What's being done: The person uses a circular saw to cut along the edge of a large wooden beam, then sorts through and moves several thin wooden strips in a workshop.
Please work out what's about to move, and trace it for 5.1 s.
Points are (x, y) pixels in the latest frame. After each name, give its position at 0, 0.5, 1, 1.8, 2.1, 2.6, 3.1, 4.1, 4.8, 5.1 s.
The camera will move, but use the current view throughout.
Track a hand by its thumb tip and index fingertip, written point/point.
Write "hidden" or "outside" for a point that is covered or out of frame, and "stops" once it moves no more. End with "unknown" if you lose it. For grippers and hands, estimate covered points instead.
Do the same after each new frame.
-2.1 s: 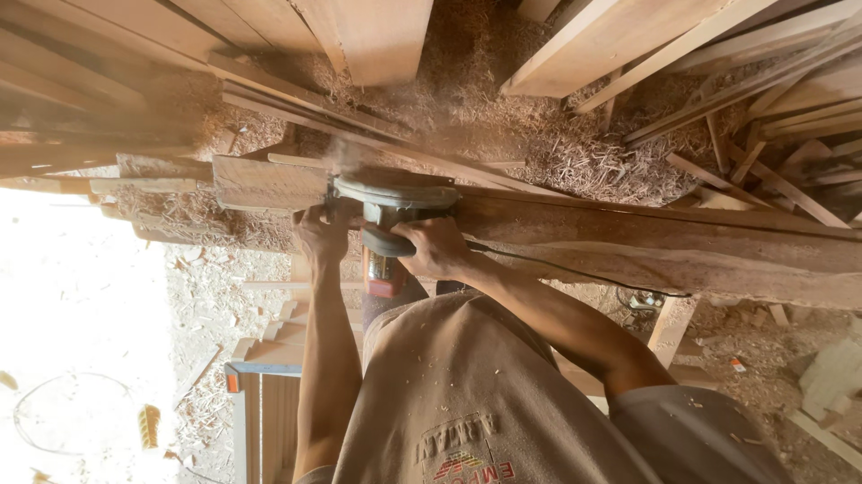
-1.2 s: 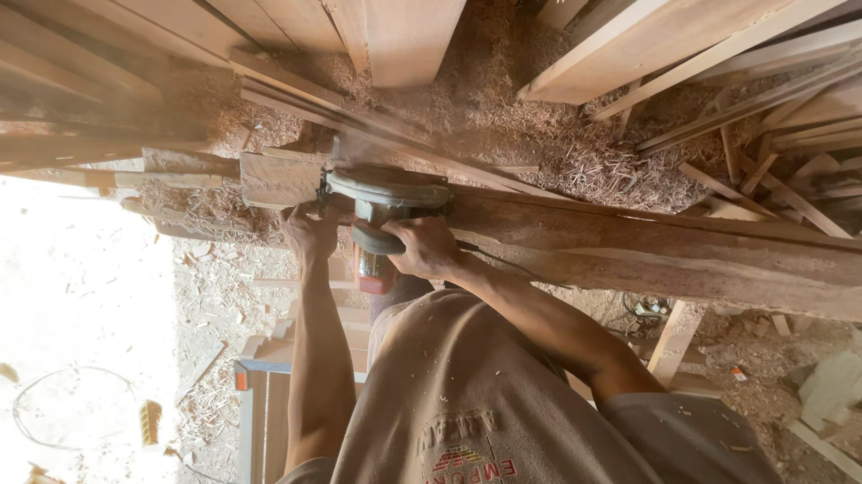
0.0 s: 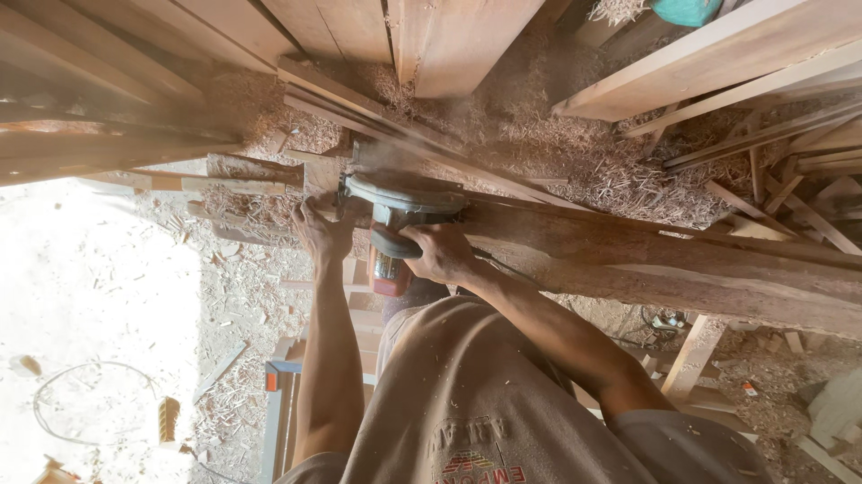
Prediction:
red and grey circular saw: (399, 225) (384, 223) (364, 225) (317, 213) (326, 229) (570, 272) (627, 359) outside (790, 480) outside
left hand: (353, 208)/(314, 202) (336, 209)/(305, 199) (320, 205)/(291, 210) (276, 195)/(246, 203) (264, 208)/(233, 223) (552, 299)/(583, 256) (607, 396)/(651, 388) (668, 291)/(684, 271) (681, 274)/(678, 236) (679, 261)/(670, 224)
right hand: (401, 251)/(399, 238) (383, 250)/(379, 233) (362, 257)/(357, 238) (312, 244)/(305, 230) (351, 262)/(349, 251) (514, 332)/(523, 318) (563, 418)/(570, 406) outside (782, 481)/(794, 471) (855, 479)/outside

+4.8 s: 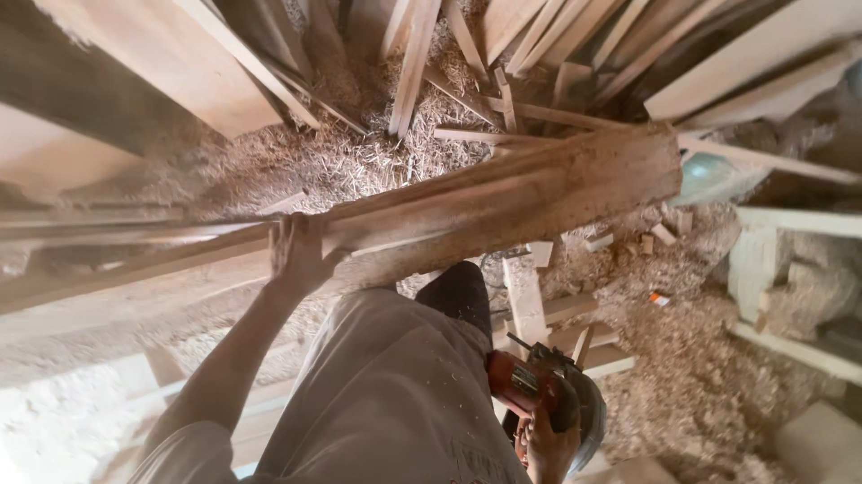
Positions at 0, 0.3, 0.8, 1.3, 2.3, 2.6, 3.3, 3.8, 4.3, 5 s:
red and grey circular saw: (545, 397) (614, 349) (651, 172) (660, 151) hidden hidden hidden hidden (652, 137) (652, 137)
thin rough-edged wooden strip: hidden hidden hidden (253, 214) (253, 214) (253, 214) (261, 205) (206, 178) (300, 46) outside
left hand: (348, 253)/(324, 220) (342, 241)/(314, 212) (338, 216)/(306, 196) (295, 196)/(251, 205) (188, 240)/(139, 264) (165, 239)/(115, 258) (163, 233)/(105, 249) (177, 241)/(107, 261) (195, 234)/(140, 254) (190, 210)/(134, 229)
right hand: (535, 402)/(550, 384) (599, 362)/(631, 348) (657, 208)/(649, 180) (709, 190)/(676, 163) (330, 144)/(329, 146) (327, 197)/(327, 196) (341, 203)/(326, 179) (341, 151)/(329, 132) outside outside

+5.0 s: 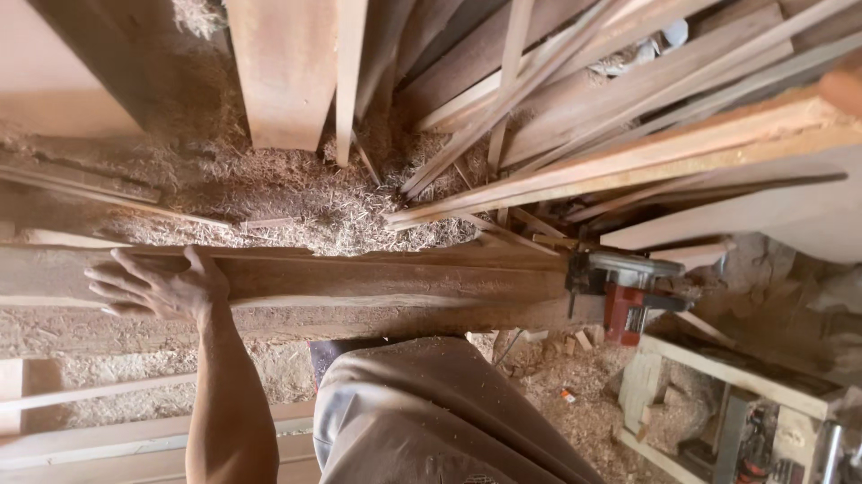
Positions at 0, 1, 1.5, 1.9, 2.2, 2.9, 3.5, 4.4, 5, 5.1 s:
thin rough-edged wooden strip: (633, 168) (497, 129) (551, 98) (613, 128) (579, 88) outside outside outside outside outside
thin brown wooden strip: hidden (492, 117) (523, 83) (481, 68) (423, 47) hidden hidden hidden outside outside
long pale wooden slat: (350, 67) (350, 67) (350, 67) (350, 67) (350, 67) (350, 67) outside outside outside outside
left hand: (186, 245)/(107, 250) (441, 183)/(425, 135) (520, 140)/(506, 113) (538, 74)/(513, 41) (472, 45)/(431, 13) outside outside outside outside outside

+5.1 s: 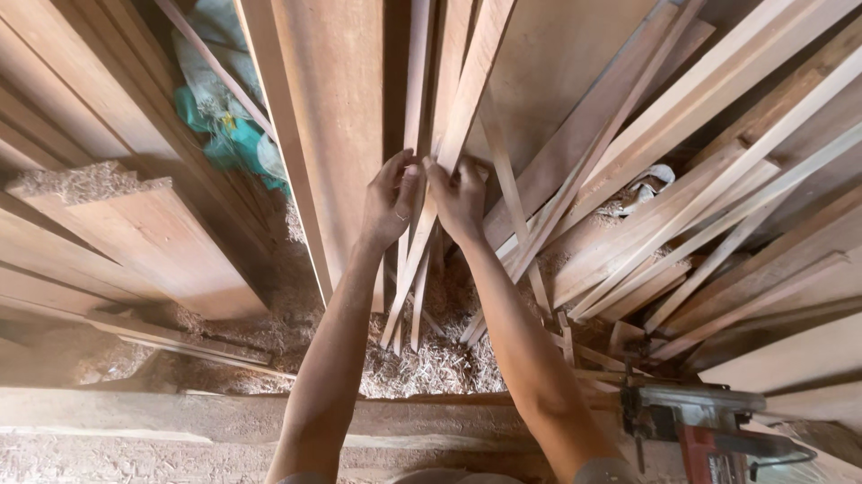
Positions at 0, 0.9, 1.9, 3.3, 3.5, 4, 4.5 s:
thin rough-edged wooden strip: (455, 141) (627, 320) (536, 260) (530, 230) (523, 229) (550, 221) (610, 284)
thin brown wooden strip: (415, 108) (415, 249) (465, 244) (521, 219) (513, 219) (537, 212) (512, 209)
left hand: (413, 171)/(415, 161) (381, 236)/(430, 244) (465, 252)/(467, 263) (464, 292)/(463, 264) (473, 295)/(468, 261) (464, 278)/(465, 261) (452, 274)/(457, 249)
right hand: (430, 164)/(434, 163) (609, 305)/(605, 306) (510, 256)/(508, 268) (514, 253)/(513, 225) (531, 219)/(534, 191) (593, 195)/(593, 177) (754, 238)/(758, 192)

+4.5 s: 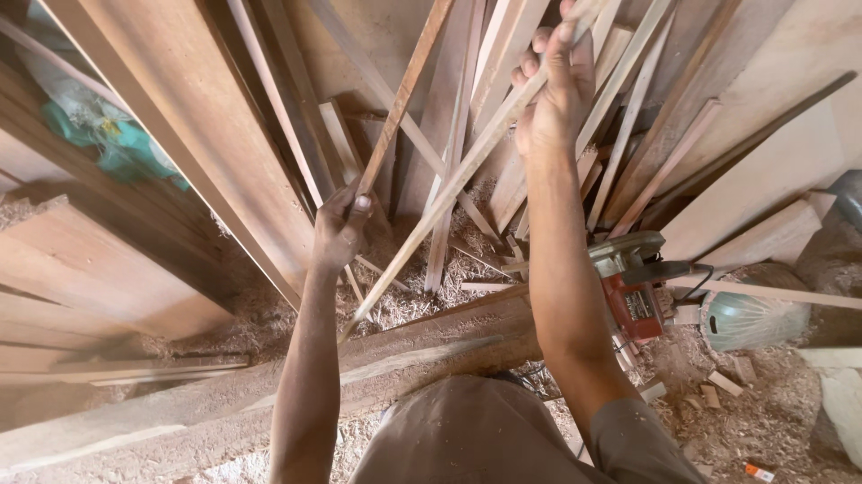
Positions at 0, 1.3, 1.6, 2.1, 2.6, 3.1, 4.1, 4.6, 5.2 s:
thin rough-edged wooden strip: (485, 141) (492, 117) (488, 123) (481, 123) (482, 123) (480, 122) (483, 114) (487, 134) (493, 129)
thin brown wooden strip: (393, 121) (375, 103) (368, 99) (371, 104) (366, 102) (364, 109) (452, 103) (471, 121) (477, 123)
left hand: (364, 201)/(363, 180) (354, 203)/(360, 195) (353, 205)/(357, 192) (351, 206)/(355, 196) (349, 209)/(346, 184) (350, 209)/(348, 185) (415, 162)/(407, 148) (433, 184)/(428, 167) (431, 186)/(431, 170)
right hand: (565, 37)/(562, 1) (585, 12)/outside outside (560, 10)/outside (558, 7)/outside (558, 8)/(548, 0) (601, 32)/(582, 10) (616, 36)/(589, 11) (614, 32)/(584, 18)

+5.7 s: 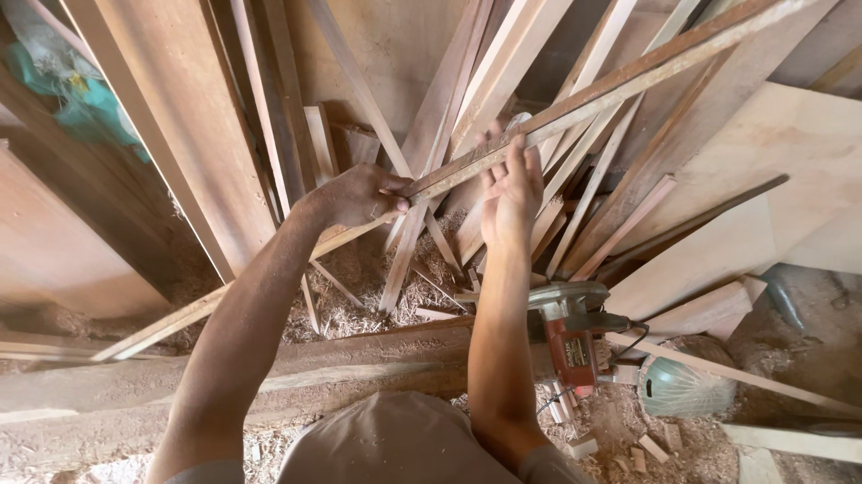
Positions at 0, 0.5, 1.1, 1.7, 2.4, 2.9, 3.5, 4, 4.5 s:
thin rough-edged wooden strip: (478, 164) (475, 182) (471, 183) (462, 184) (382, 188) (323, 197) (292, 175) (244, 158) (258, 156)
thin brown wooden strip: (465, 159) (447, 154) (420, 143) (424, 159) (307, 192) (274, 255) (208, 190) (165, 161) (212, 158)
left hand: (411, 203)/(419, 193) (390, 188)/(396, 189) (388, 176)/(381, 163) (395, 194)/(393, 170) (302, 223)/(298, 215) (268, 227)/(278, 231) (202, 205)/(230, 216) (157, 167)/(183, 165) (205, 163)/(183, 162)
right hand: (519, 141)/(510, 126) (503, 162)/(496, 148) (503, 163)/(497, 155) (493, 161)/(487, 157) (357, 182)/(369, 169) (293, 223)/(307, 217) (263, 217)/(276, 198) (211, 172)/(240, 169) (251, 262)/(258, 261)

